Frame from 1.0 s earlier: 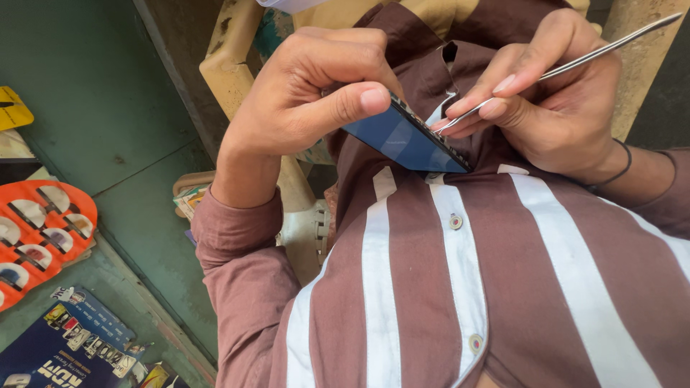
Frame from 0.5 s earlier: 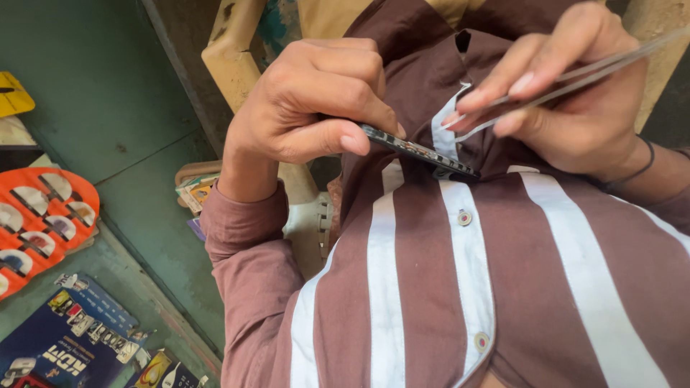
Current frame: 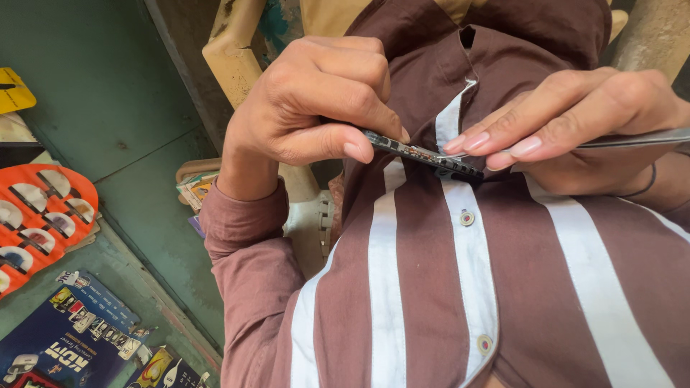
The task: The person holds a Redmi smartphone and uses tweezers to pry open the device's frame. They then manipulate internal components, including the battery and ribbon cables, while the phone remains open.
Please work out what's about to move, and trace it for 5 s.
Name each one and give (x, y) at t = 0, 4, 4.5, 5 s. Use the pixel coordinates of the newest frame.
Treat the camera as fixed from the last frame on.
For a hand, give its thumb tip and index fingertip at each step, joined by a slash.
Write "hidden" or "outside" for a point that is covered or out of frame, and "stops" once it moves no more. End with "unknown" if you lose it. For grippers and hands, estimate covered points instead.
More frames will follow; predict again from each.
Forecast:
Redmi smartphone with open back: (412, 152) (388, 63) (392, 53) (420, 38)
metal tweezers: (598, 142) (478, 33) (478, 33) hidden
right hand: (503, 163)/(525, 145) (438, 76)/(415, 68) (460, 19)/(362, 44) (494, 65)/(419, 12)

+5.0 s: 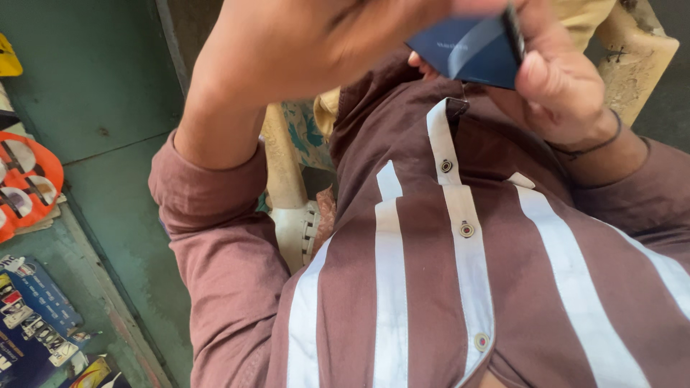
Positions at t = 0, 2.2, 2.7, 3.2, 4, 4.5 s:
Redmi smartphone with open back: (469, 45) (451, 22) (444, 22) (444, 7) outside (427, 13)
right hand: (529, 77)/(463, 29) (514, 13)/(443, 24) (504, 11)/(435, 8) (486, 28)/outside (412, 71)/outside (490, 4)/outside

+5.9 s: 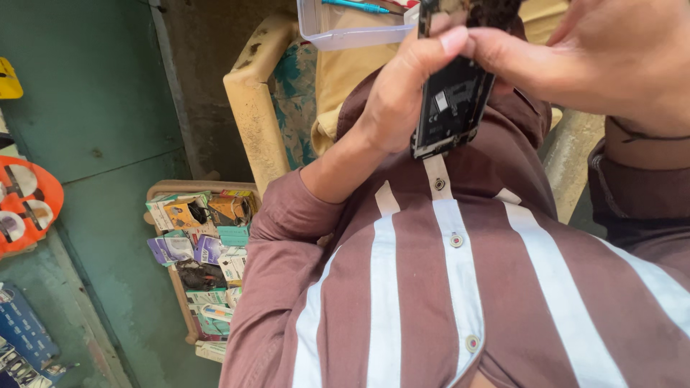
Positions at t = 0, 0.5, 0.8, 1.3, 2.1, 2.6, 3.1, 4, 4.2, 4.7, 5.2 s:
left hand: (451, 36)/(491, 28) (375, 21)/(508, 60) (420, 14)/(517, 57) (414, 14)/(515, 52) (431, 10)/(504, 41) outside/(497, 34) outside/(477, 29) outside/(479, 22) outside/(480, 25) outside/(478, 25) outside/(487, 31)
right hand: (472, 44)/(494, 27) (471, 35)/(485, 34) (480, 35)/(494, 28) (473, 37)/(486, 29) (510, 44)/(517, 36) (510, 83)/(534, 42) (472, 169)/(494, 137) (518, 138)/(553, 106) (519, 137)/(535, 125) (494, 167)/(509, 142) (519, 85)/(542, 45)

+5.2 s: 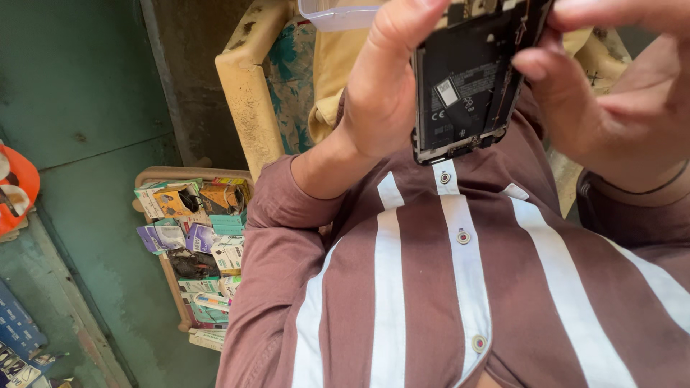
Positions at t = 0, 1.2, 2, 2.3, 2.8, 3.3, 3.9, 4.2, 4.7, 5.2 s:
Redmi smartphone with open back: (472, 70) (501, 39) (491, 49) (487, 54) (485, 78) (486, 82) (489, 77) (490, 78) (493, 86) (499, 86)
left hand: outside/(505, 21) (457, 35)/(533, 45) (466, 51)/(520, 38) (472, 64)/(514, 44) (467, 57)/(498, 48) (470, 47)/(506, 54) (471, 45)/(536, 58) (473, 71)/(527, 56) (479, 63)/(520, 53) (480, 57)/(552, 69)
right hand: (532, 80)/(561, 38) (559, 97)/(573, 110) (548, 84)/(556, 100) (542, 83)/(550, 79) (532, 66)/(532, 67) (539, 65)/(541, 57) (534, 84)/(570, 49) (536, 94)/(573, 41) (527, 89)/(546, 65) (537, 63)/(531, 74)

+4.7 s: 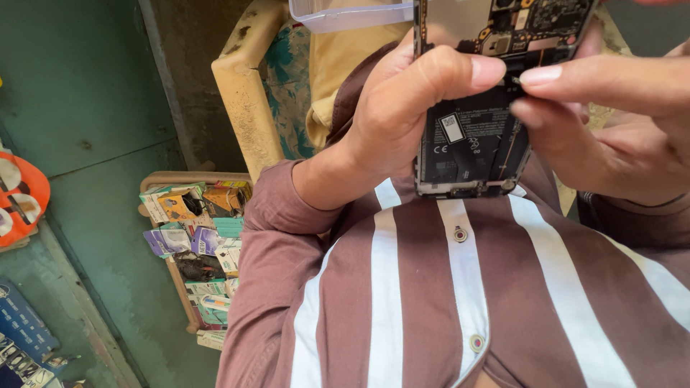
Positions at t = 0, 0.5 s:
left hand: (476, 70)/(517, 59) (475, 66)/(549, 75)
right hand: (525, 94)/(543, 70) (537, 63)/(531, 73)

